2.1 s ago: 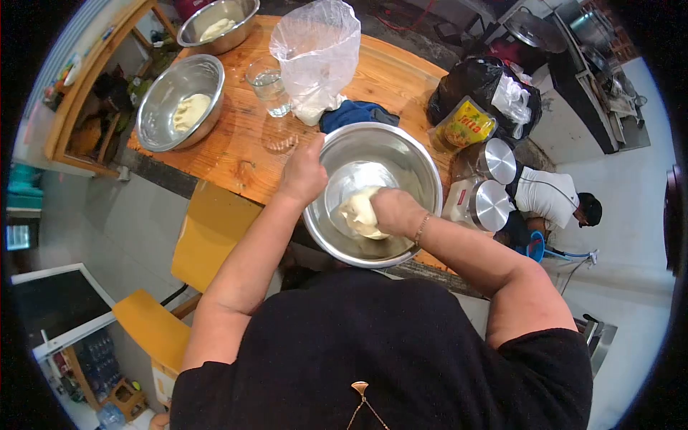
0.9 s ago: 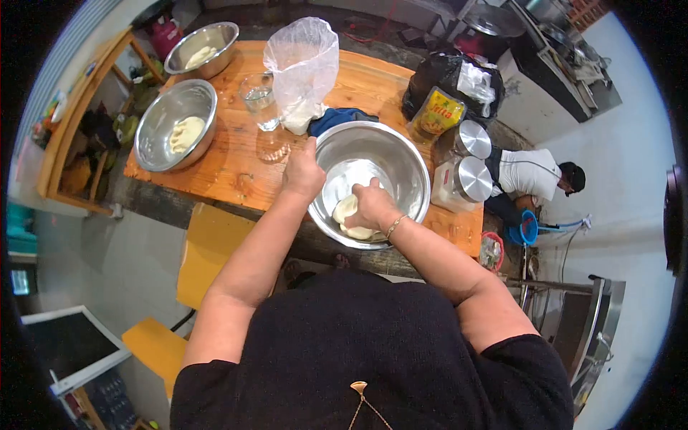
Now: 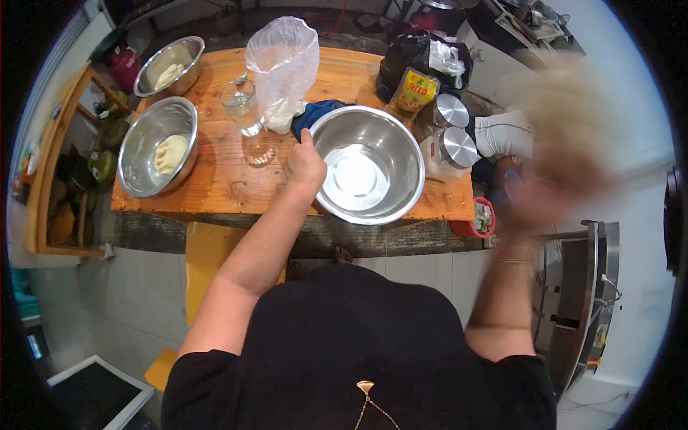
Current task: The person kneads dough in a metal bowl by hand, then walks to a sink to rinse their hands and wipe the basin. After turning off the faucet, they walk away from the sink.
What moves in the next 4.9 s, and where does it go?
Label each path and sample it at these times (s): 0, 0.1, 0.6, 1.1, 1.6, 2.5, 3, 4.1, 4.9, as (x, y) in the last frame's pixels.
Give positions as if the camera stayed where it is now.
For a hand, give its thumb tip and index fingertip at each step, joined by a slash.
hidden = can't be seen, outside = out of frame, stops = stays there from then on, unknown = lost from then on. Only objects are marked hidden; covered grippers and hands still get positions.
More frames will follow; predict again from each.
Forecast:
large steel mixing bowl: (364, 166) (364, 166) (363, 164) (362, 163) (355, 153) (354, 160) stops
lump of pale dough: (561, 102) (362, 169) (362, 169) (353, 186) (338, 179) (342, 162) (345, 172) (337, 167) (347, 187)
left hand: (313, 152)/(304, 128) (313, 153)/(303, 129) (310, 154)/(302, 129) (307, 154)/(300, 131) (299, 150)/(293, 127) stops
right hand: (526, 158)/(534, 147) (373, 222)/(377, 221) (373, 138)/(384, 147) (365, 196)/(369, 177) (339, 177)/(339, 168) (356, 134)/(365, 138) (354, 165)/(349, 162) (327, 166)/(328, 174) (357, 186)/(359, 180)

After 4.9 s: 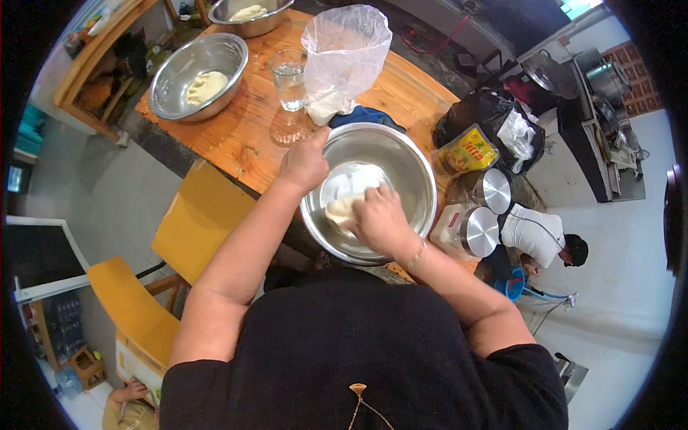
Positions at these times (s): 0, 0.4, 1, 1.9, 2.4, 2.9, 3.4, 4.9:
lump of pale dough: (347, 213) (365, 216) (348, 192) (349, 192) (364, 193) stops
left hand: (319, 152)/(328, 127) (319, 152)/(327, 130) (320, 155)/(326, 128) (327, 157)/(325, 127) (374, 134)/(371, 122) (394, 134)/(385, 136) (397, 146)/(390, 148) (332, 147)/(326, 126)
right hand: (356, 218)/(362, 212) (378, 227)/(381, 228) (355, 175)/(357, 176) (380, 160)/(389, 164) (344, 168)/(355, 177) (352, 177)/(363, 187) (374, 161)/(388, 171) (393, 172)/(394, 194)

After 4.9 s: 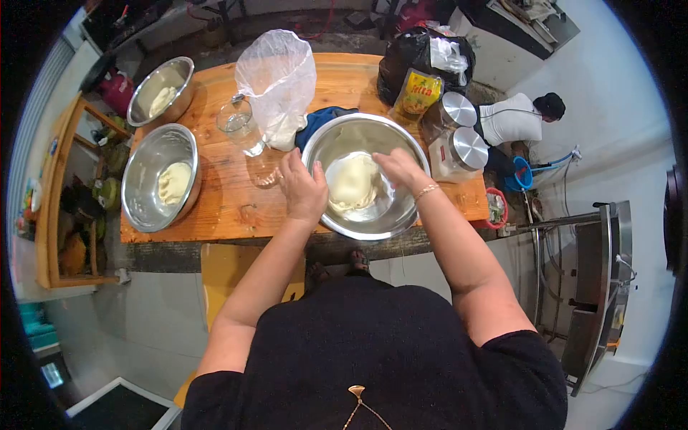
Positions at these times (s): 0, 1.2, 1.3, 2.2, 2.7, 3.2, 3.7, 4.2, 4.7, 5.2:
large steel mixing bowl: (365, 176) (364, 174) (364, 174) (365, 176) (363, 181) (366, 179) (366, 180) (361, 179) (359, 197) (368, 200)
lump of pale dough: (354, 183) (343, 192) (345, 188) (349, 180) (349, 193) (356, 207) (350, 189) (344, 186) (347, 199) (363, 215)
left hand: (314, 160)/(298, 148) (310, 163)/(302, 146) (310, 164)/(302, 146) (307, 168)/(302, 149) (303, 169)/(298, 149) (307, 170)/(301, 151) (310, 170)/(303, 150) (322, 206)/(296, 199) (298, 199)/(286, 177) (305, 194)/(300, 174)
right hand: (373, 148)/(384, 165) (346, 186)/(348, 188) (346, 178)/(348, 181) (362, 167)/(368, 173) (339, 179)/(347, 173) (376, 200)/(376, 199) (347, 171)/(353, 171) (347, 165)/(350, 173) (348, 171)/(357, 166) (368, 205)/(369, 191)

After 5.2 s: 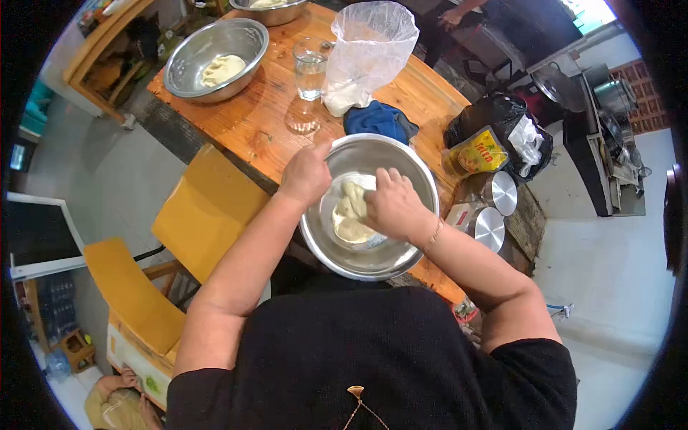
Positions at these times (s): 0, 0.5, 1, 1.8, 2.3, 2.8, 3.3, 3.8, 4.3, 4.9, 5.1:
large steel mixing bowl: (369, 206) (372, 204) (373, 202) (377, 203) (377, 201) (381, 190) (383, 192) (384, 189) stops
lump of pale dough: (355, 214) (355, 209) (353, 195) (358, 211) (354, 200) (360, 184) (360, 188) (355, 215) (366, 192) (377, 180) (374, 184)
left hand: (320, 158)/(329, 139) (329, 157)/(339, 138) (327, 152)/(337, 133) (333, 152)/(343, 135) (334, 152)/(344, 133) (334, 149)/(339, 126) (340, 152)/(345, 123) (338, 147)/(347, 125) (340, 150)/(348, 124) (333, 164)/(324, 129) (327, 162)/(325, 129)
right hand: (365, 210)/(376, 198) (364, 216)/(367, 215) (349, 176)/(355, 173) (362, 199)/(368, 188) (359, 206)/(360, 207) (361, 178)/(364, 186) (371, 159)/(373, 166) (368, 224)/(371, 228) (384, 186)/(384, 183) (391, 172)/(392, 179) (381, 182)/(384, 192)

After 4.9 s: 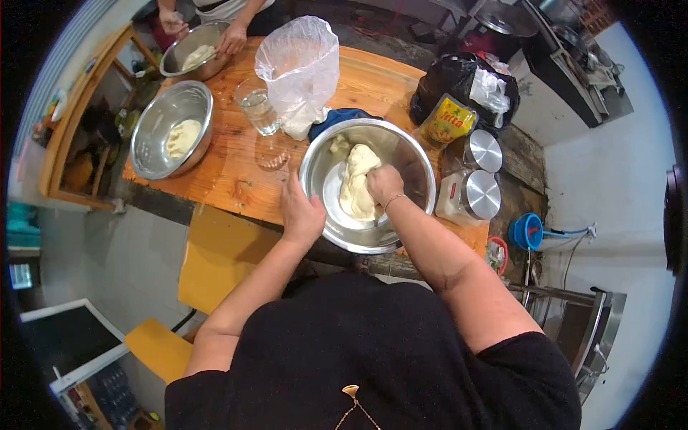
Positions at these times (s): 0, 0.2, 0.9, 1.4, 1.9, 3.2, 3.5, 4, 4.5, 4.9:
large steel mixing bowl: (368, 186) (368, 189) (367, 193) (366, 192) (364, 190) (371, 200) (371, 199) (371, 198) (371, 193) (371, 191)
lump of pale dough: (360, 184) (358, 190) (359, 205) (360, 217) (352, 207) (359, 210) (358, 209) (359, 213) (366, 222) (367, 223)
left hand: (312, 190)/(291, 162) (306, 189)/(292, 160) (305, 178)/(301, 152) (309, 177)/(306, 152) (309, 178)/(306, 153) (313, 179)/(313, 155) (313, 179)/(312, 154) (313, 180)/(313, 157) (311, 182)/(306, 158) (316, 177)/(313, 153)
right hand: (371, 172)/(374, 177) (364, 186)/(370, 193) (334, 175)/(347, 172) (376, 215)/(374, 211) (351, 184)/(344, 180) (361, 171)/(372, 177) (345, 163)/(361, 170) (330, 181)/(348, 183) (376, 221)/(372, 208) (378, 221)/(369, 208)

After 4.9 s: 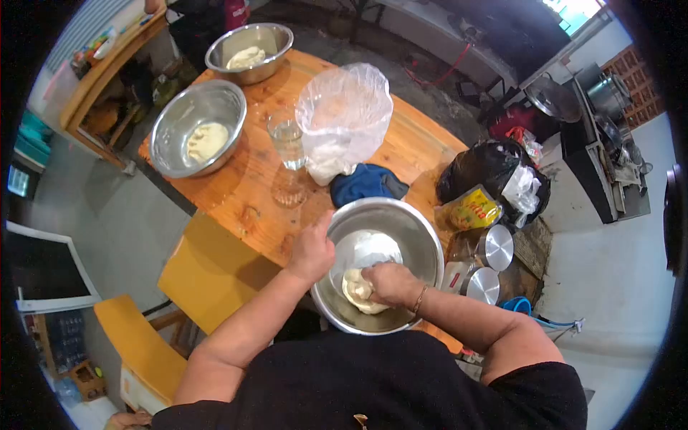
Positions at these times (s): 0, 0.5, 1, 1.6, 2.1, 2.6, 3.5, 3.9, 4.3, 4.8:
lump of pale dough: (362, 290) (355, 274) (354, 273) (353, 268) (353, 268) (353, 269) (354, 276) (359, 273) stops
right hand: (374, 293)/(369, 277) (356, 266)/(356, 251) (351, 255)/(354, 239) (354, 242)/(357, 229) (352, 243)/(357, 228) (353, 240)/(357, 227) (360, 263)/(362, 256) (392, 248)/(388, 238) (375, 248)/(375, 244) (382, 240)/(383, 234)

